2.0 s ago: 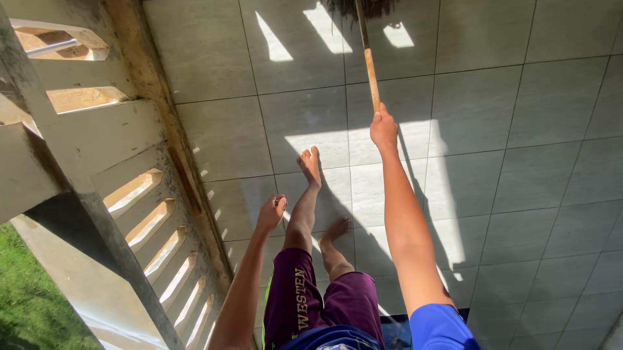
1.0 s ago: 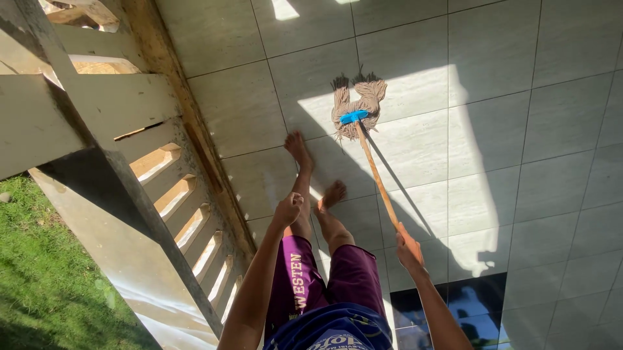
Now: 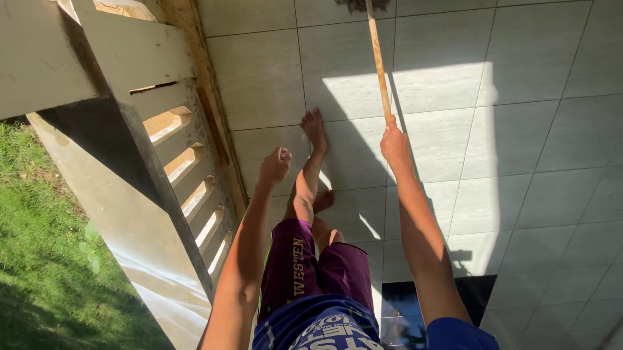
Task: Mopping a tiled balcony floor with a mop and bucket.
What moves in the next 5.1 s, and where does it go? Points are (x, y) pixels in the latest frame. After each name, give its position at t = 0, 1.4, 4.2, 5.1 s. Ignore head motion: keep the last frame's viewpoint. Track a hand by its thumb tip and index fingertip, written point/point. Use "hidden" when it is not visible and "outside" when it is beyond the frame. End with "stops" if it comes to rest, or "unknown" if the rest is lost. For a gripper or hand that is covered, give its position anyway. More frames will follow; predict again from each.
string mop with wooden handle and blue clamp: (375, 39) outside (305, 88) (293, 74)
left hand: (289, 154)/(285, 150) (250, 141)/(250, 139) outside (261, 173)/(266, 173)
right hand: (386, 129)/(393, 115) (355, 61)/(358, 42) (339, 188)/(345, 172) (334, 177)/(337, 153)

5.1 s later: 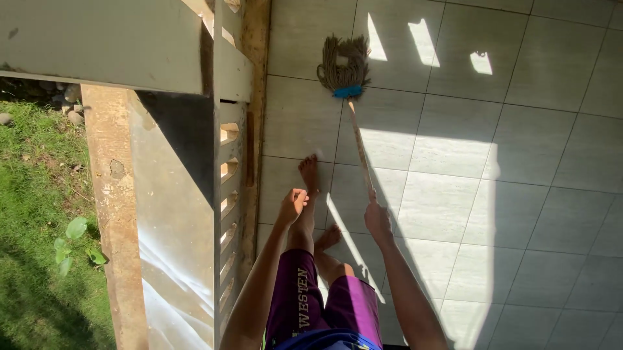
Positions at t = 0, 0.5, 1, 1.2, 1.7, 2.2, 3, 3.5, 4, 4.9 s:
string mop with wooden handle and blue clamp: (353, 115) (344, 177) (318, 36) (323, 56) (336, 151) (332, 168) (336, 25) (333, 147) (313, 126) (282, 63)
left hand: (305, 193)/(306, 194) (308, 219)/(308, 221) (272, 175)/(273, 179) (273, 180)/(274, 184) (290, 222)/(289, 224) (271, 225)/(271, 226) (269, 193)/(270, 196) (285, 230)/(285, 232) (281, 236)/(281, 240) (277, 213)/(279, 216)
right hand: (370, 209)/(376, 188) (357, 269)/(362, 255) (339, 130)/(346, 121) (351, 170)/(357, 165) (363, 260)/(369, 249) (344, 263)/(349, 252) (352, 79)/(354, 77) (351, 227)/(357, 217) (322, 208)/(330, 188) (315, 150)/(317, 137)

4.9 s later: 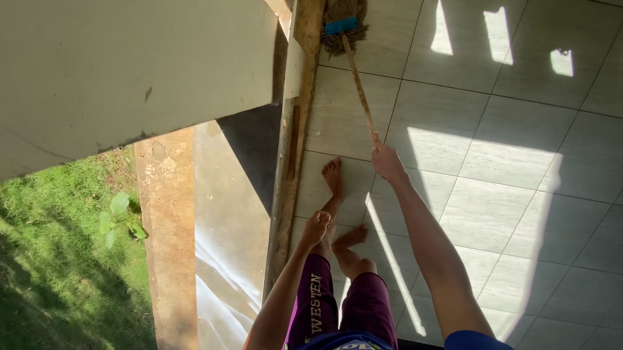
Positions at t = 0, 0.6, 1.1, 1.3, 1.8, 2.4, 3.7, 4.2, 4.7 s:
string mop with wooden handle and blue clamp: (349, 52) (334, 195) (331, 173) (330, 216) (350, 239) (392, 218) (362, 187) (376, 224) (368, 229)
left hand: (329, 213)/(329, 215) (337, 277)/(334, 277) (325, 280)/(325, 279) (342, 301)/(340, 299) (363, 332)/(359, 328) outside (405, 348)/(401, 342) (411, 346)/(407, 340) outside
right hand: (375, 151)/(377, 136) (362, 279)/(365, 264) (370, 241)/(370, 229) (372, 277)/(371, 264) (419, 289)/(417, 275) (434, 263)/(433, 255) (421, 223)/(421, 217) (495, 312)/(492, 289) (447, 275)/(443, 259)

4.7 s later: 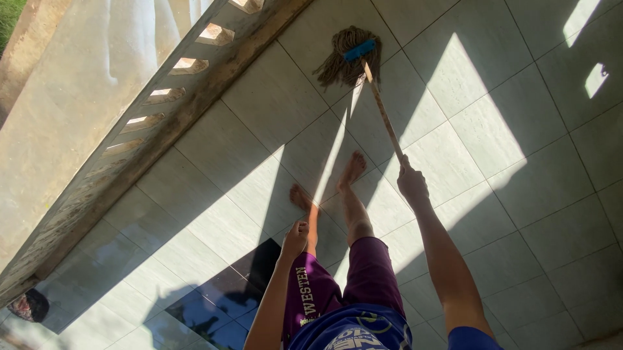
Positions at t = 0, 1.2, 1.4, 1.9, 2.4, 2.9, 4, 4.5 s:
string mop with wooden handle and blue clamp: (369, 75) (387, 52) (490, 12) (420, 78) (317, 167) (451, 103) (334, 183) (480, 92)
left hand: (313, 225)/(310, 224) (299, 232)/(297, 231) (335, 210)/(332, 207) (357, 190)/(352, 186) (322, 239)/(318, 237) (330, 235)/(326, 232) (360, 268)/(355, 264) (366, 253)/(360, 250)
right hand: (406, 165)/(410, 154) (431, 138)/(433, 133) (491, 106)/(492, 108) (457, 162)/(458, 156) (376, 218)/(376, 212) (463, 162)/(463, 162) (387, 230)/(386, 223) (504, 174)/(504, 173)

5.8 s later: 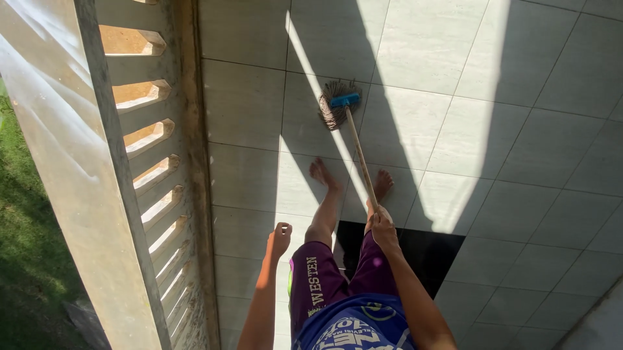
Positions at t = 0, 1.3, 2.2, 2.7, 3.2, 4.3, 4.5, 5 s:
string mop with wooden handle and blue clamp: (351, 123) (337, 119) outside outside (349, 169) outside (430, 17) (396, 154)
left hand: (290, 224)/(288, 224) (303, 209)/(301, 208) (296, 164)/(296, 164) (360, 163)/(356, 162) (362, 217)/(359, 218) (415, 156)/(408, 156) (410, 183)/(403, 181) (400, 233)/(398, 234)
right hand: (375, 216)/(379, 206) (362, 212)/(369, 203) (356, 65)/(363, 54) (440, 15)/outside (398, 221)/(395, 211) (489, 2)/outside (473, 107)/(470, 92) (422, 235)/(420, 224)

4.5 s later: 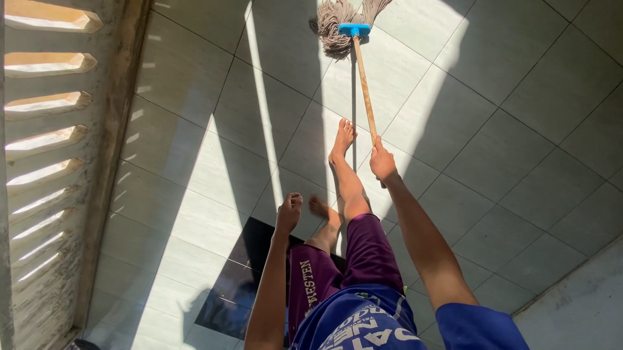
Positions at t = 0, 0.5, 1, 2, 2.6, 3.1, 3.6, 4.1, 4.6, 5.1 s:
string mop with wooden handle and blue clamp: (359, 56) (308, 169) outside (330, 197) (313, 156) (328, 190) (345, 109) (447, 22) (357, 167) (354, 171)
left hand: (300, 197)/(298, 194) (286, 241)/(286, 242) (311, 199)/(309, 196) (318, 250)/(316, 248) (319, 266)/(317, 263) (327, 266)/(325, 264) (324, 236)/(320, 235) (347, 221)/(343, 219) (336, 252)/(331, 248) (315, 283)/(314, 282)
right hand: (373, 149)/(377, 135) (305, 249)/(309, 239) (385, 91)/(389, 82) (373, 285)/(374, 268) (358, 213)/(358, 203) (370, 253)/(368, 238) (353, 200)/(355, 189) (443, 56)/(446, 47) (380, 246)/(382, 230) (345, 246)/(350, 236)

